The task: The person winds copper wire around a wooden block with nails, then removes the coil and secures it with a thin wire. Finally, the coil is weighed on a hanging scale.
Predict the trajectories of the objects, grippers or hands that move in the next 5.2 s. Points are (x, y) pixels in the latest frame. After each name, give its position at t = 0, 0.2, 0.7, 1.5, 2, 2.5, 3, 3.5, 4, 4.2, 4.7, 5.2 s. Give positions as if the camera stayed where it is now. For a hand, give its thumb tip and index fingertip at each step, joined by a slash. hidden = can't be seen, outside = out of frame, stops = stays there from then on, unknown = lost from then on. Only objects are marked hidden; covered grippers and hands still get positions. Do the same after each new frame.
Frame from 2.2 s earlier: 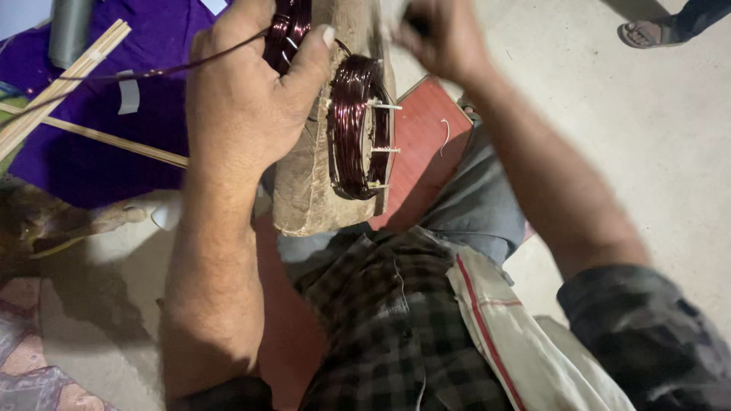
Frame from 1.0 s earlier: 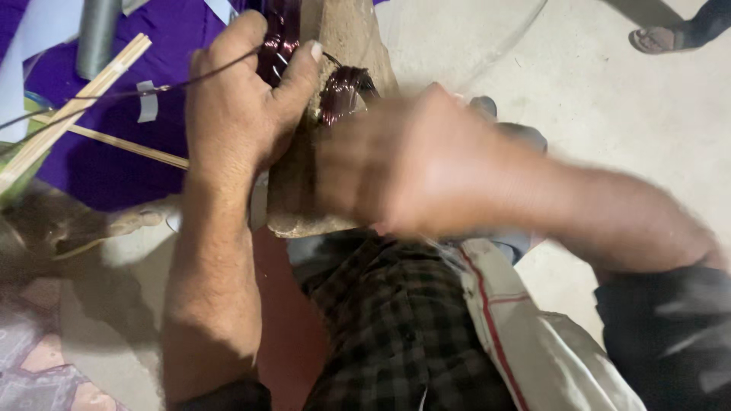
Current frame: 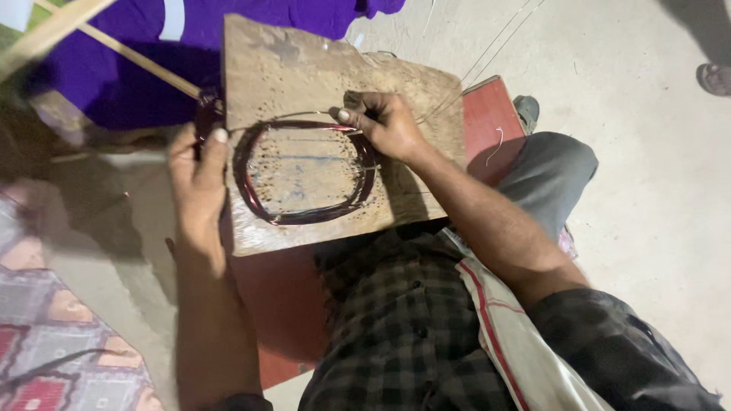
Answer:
wooden block with nail holes: (340, 139) (369, 144) (366, 143) (358, 141) (358, 140) (363, 139) stops
copper wire coils: (302, 171) (321, 181) (317, 180) (313, 179) (304, 169) (307, 169) (310, 169) (308, 170) (303, 167) (302, 171) (299, 175) (279, 181)
left hand: (222, 137)/(227, 132) (255, 157)/(258, 157) (256, 182)/(230, 189) (271, 189)/(259, 164) (258, 176)/(252, 151) (262, 172)/(258, 148) (268, 174)/(256, 150) (266, 176)/(256, 153) (259, 178)/(250, 155) (259, 182)/(251, 156) (264, 181)/(254, 161) (253, 178)/(245, 164)
right hand: (344, 115)/(353, 122) (352, 128)/(359, 117) (363, 131)/(368, 128) (394, 137)/(405, 107) (460, 143)/(478, 130) (461, 158)/(478, 144) (370, 211)/(346, 193) (360, 199)/(349, 191) (356, 215)/(351, 182) (343, 164)/(323, 118) (290, 148)/(290, 132) (257, 150)/(257, 145)

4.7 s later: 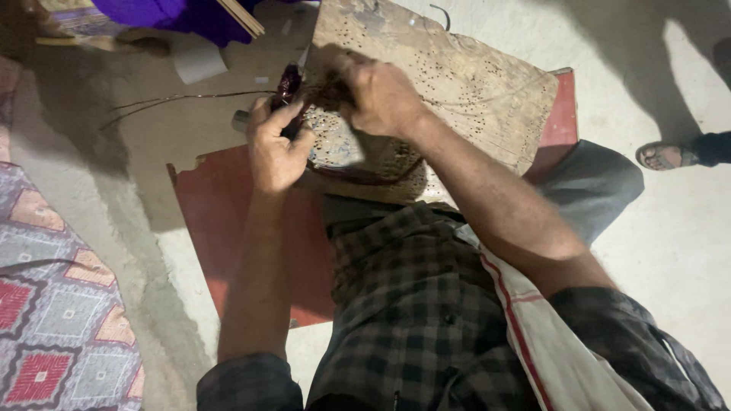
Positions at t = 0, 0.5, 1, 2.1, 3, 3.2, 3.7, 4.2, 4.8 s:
copper wire coils: (343, 128) (324, 131) (302, 114) (517, 127) (445, 52) (491, 79) (511, 86) (452, 74) (442, 79)
left hand: (305, 127)/(300, 101) (296, 120)/(291, 103) (293, 148)/(267, 132) (482, 102)/(478, 135) (388, 32)/(397, 42) (446, 34)/(441, 67) (475, 44)/(479, 54) (409, 46)/(406, 58) (405, 36)/(407, 70)
right hand: (339, 95)/(342, 76) (308, 91)/(309, 84) (327, 110)/(321, 78) (520, 121)/(546, 87) (572, 121)/(578, 114) (575, 118)/(580, 115) (681, 117)/(686, 113) (507, 116)/(516, 113) (507, 130)/(523, 124)

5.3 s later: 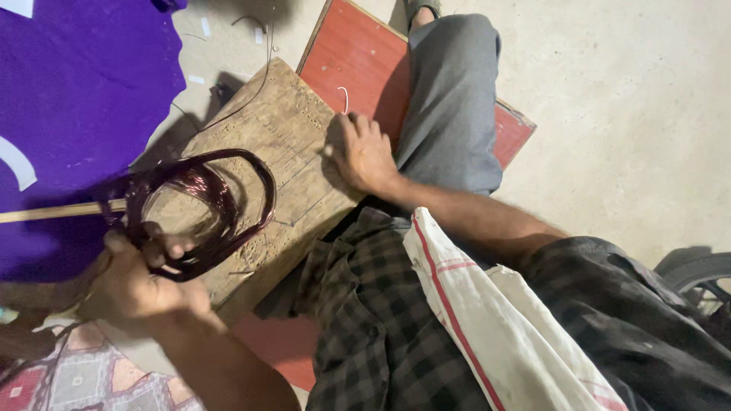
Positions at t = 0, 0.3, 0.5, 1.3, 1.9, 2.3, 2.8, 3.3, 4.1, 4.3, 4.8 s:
wooden block with nail holes: (246, 188) (246, 188) (246, 188) (246, 188) (246, 188) (198, 170) (212, 169) (201, 173) (228, 167) (234, 170) (215, 169)
copper wire coils: (196, 212) (196, 206) (194, 205) (189, 189) (174, 176) (182, 171) (180, 175) (185, 173) (173, 177) (185, 170) (174, 181)
left hand: (110, 244)/(135, 244) (126, 241)/(138, 238) (123, 235)/(147, 236) (99, 240)/(138, 251) (85, 217)/(122, 233) (106, 214)/(139, 223) (107, 216)/(139, 226) (113, 217)/(144, 227) (106, 213)/(135, 202) (121, 204)/(154, 190) (111, 227)/(147, 212)
right hand: (332, 148)/(344, 112) (353, 96)/(365, 88) (353, 94)/(372, 87) (367, 82)/(370, 78) (376, 86)/(379, 73) (371, 64)/(374, 59) (372, 38)/(376, 31) (319, 20)/(327, 17) (280, 10)/(286, 13) (308, 18)/(313, 21) (305, 26)/(312, 25)

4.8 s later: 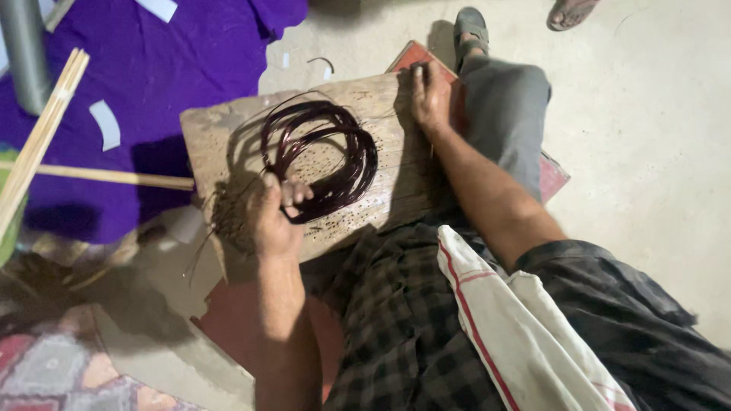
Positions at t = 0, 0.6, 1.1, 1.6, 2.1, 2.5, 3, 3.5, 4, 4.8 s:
wooden block with nail holes: (314, 166) (307, 190) stops
copper wire coils: (320, 158) (348, 159) (334, 155) (321, 154) (334, 162) (345, 163) (370, 171) (389, 180) (383, 189) (375, 187)
thin white tie wire: hidden (420, 155) (396, 194) (412, 221) (363, 216) (379, 214) (391, 192) (405, 193) (406, 202) (390, 192)
left hand: (264, 183)/(287, 179) (326, 165)/(334, 188) (355, 192)/(349, 191) (362, 208)/(338, 200) (357, 210)/(345, 199) (365, 220)/(357, 203) (385, 211)/(377, 197) (405, 205)/(403, 186) (394, 204)/(392, 193) (383, 200)/(382, 191)
right hand: (420, 66)/(423, 67) (418, 160)/(416, 157) (388, 206)/(382, 198) (401, 231)/(397, 217) (389, 244)/(380, 232) (387, 207)/(396, 199) (395, 207)/(403, 186) (422, 185)/(420, 175) (425, 219)/(411, 179) (400, 199)/(401, 189)

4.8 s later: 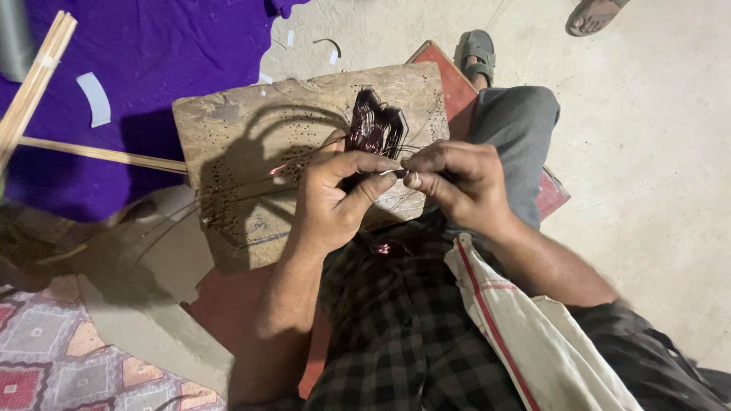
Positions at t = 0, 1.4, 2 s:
copper wire coils: (383, 166) (390, 161) (368, 150)
left hand: (390, 180)/(390, 170) (405, 189)/(398, 175) (389, 174)/(379, 162)
right hand: (408, 180)/(409, 170) (419, 154)/(421, 148) (401, 164)/(406, 152)

